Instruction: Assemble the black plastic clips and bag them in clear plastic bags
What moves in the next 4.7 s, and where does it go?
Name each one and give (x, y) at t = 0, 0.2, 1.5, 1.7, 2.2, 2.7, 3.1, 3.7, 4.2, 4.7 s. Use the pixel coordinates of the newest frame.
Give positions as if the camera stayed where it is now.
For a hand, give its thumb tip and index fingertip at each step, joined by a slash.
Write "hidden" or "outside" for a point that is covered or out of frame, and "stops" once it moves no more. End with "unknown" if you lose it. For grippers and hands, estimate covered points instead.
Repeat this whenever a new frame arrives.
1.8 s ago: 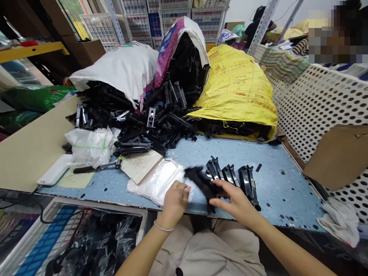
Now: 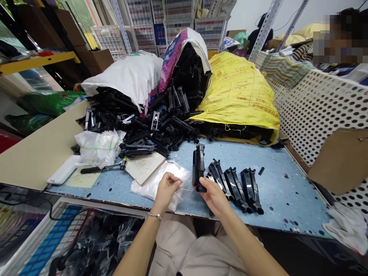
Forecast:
black plastic clip set: (199, 168) (201, 167) (212, 190) (177, 208) hidden hidden hidden hidden hidden hidden
black plastic clip set: (210, 190) (210, 190) (210, 190) (210, 190) (209, 192) (197, 176) (179, 165) (181, 188) (124, 246) hidden
black plastic clip set: (219, 178) (219, 178) (219, 178) (219, 178) (219, 178) (219, 178) (219, 178) (219, 178) (218, 174) (207, 187)
clear plastic bag: (180, 188) (182, 191) (211, 185) (180, 206) hidden hidden hidden hidden hidden hidden
clear plastic bag: hidden hidden hidden hidden hidden (171, 183) (169, 189) (175, 188) (125, 246) hidden
left hand: (182, 184)/(182, 185) (180, 187)/(186, 184) (210, 222)/(227, 210) (180, 240)/(193, 228) (129, 242)/(132, 246) (168, 181)/(165, 185) (164, 180)/(165, 182) (171, 200)/(181, 182) (118, 256)/(132, 245) (171, 191)/(173, 193)
right hand: (199, 179)/(194, 181) (204, 179)/(199, 179) (216, 205)/(209, 200) (205, 245)/(189, 222) (217, 199)/(219, 197) (197, 183)/(195, 185) (178, 172)/(177, 175) (185, 195)/(181, 203) (213, 178)/(214, 170) (213, 190)/(212, 184)

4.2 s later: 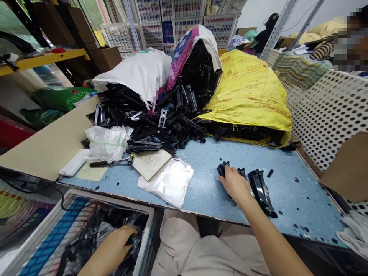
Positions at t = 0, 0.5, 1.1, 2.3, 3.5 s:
black plastic clip set: (226, 175) (214, 187) (193, 165) (182, 191) hidden
black plastic clip set: (244, 179) (244, 179) (244, 179) (244, 179) (222, 190)
clear plastic bag: hidden (175, 178) (176, 186) (182, 187) hidden
left hand: (125, 249)/(138, 239) (178, 189)/(179, 191) (175, 179)/(172, 180) (187, 229)/(198, 209) (174, 177)/(175, 182)
right hand: (220, 178)/(221, 170) (220, 190)/(218, 184) (194, 173)/(191, 175) (187, 209)/(183, 205) (227, 196)/(226, 192)

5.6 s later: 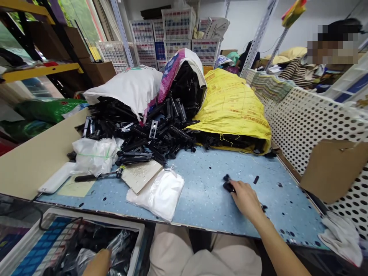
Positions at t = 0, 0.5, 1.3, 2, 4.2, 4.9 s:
black plastic clip set: (239, 192) (233, 197) (191, 175) (185, 172) hidden hidden
right hand: (237, 192)/(231, 184) (237, 201)/(239, 194) (194, 183)/(193, 183) (186, 180)/(186, 181) (188, 143)/(185, 142) (221, 182)/(218, 185)

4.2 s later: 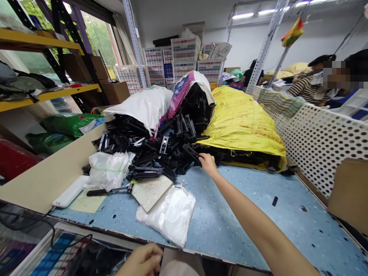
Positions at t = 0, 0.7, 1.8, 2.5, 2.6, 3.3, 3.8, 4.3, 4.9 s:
black plastic clip set: hidden (243, 224) (227, 216) (268, 227) stops
black plastic clip set: hidden hidden hidden (211, 177) (220, 187) (242, 217) (222, 212) (247, 222) (247, 222)
right hand: (198, 159)/(195, 157) (238, 204)/(235, 207) (201, 163)/(203, 162) (230, 193)/(226, 187) (233, 194)/(230, 184) (231, 197)/(225, 197) (216, 239)/(217, 238) (228, 162)/(226, 157) (233, 162)/(235, 157)

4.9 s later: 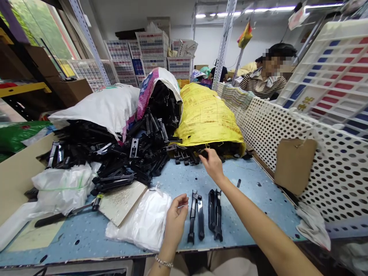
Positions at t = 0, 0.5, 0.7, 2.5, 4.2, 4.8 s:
black plastic clip set: hidden (186, 207) (191, 216) (194, 219) stops
black plastic clip set: hidden hidden hidden hidden (170, 207) (156, 224)
left hand: (189, 204)/(188, 196) (193, 202)/(193, 198) (195, 201)/(195, 204) (189, 208)/(183, 195) (179, 193)/(177, 184) (166, 206)/(164, 203)
right hand: (201, 155)/(202, 151) (209, 197)/(203, 186) (196, 193)/(194, 190) unknown

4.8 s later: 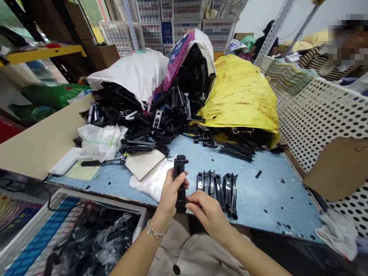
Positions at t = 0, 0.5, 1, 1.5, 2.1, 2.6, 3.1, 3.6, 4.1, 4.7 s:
black plastic clip set: (180, 183) (200, 193) (205, 190) (211, 186) stops
black plastic clip set: hidden hidden (200, 180) (196, 186) (186, 188) (190, 204) (195, 221) (204, 190) (195, 172) (182, 193)
clear plastic bag: hidden hidden hidden hidden hidden hidden hidden (171, 176) (170, 182) (170, 185)
left hand: (185, 174)/(182, 173) (194, 184)/(190, 173) (202, 166)/(201, 163) (201, 177)/(200, 170) (186, 173)/(193, 179) unknown
right hand: (188, 207)/(187, 204) (237, 149)/(233, 145) (214, 178)/(209, 168) (205, 167)/(201, 167) (191, 215)/(191, 208) (222, 192)/(222, 181) (224, 214)/(216, 192) (211, 209)/(212, 194) (198, 183)/(197, 183) (190, 194)/(182, 203)

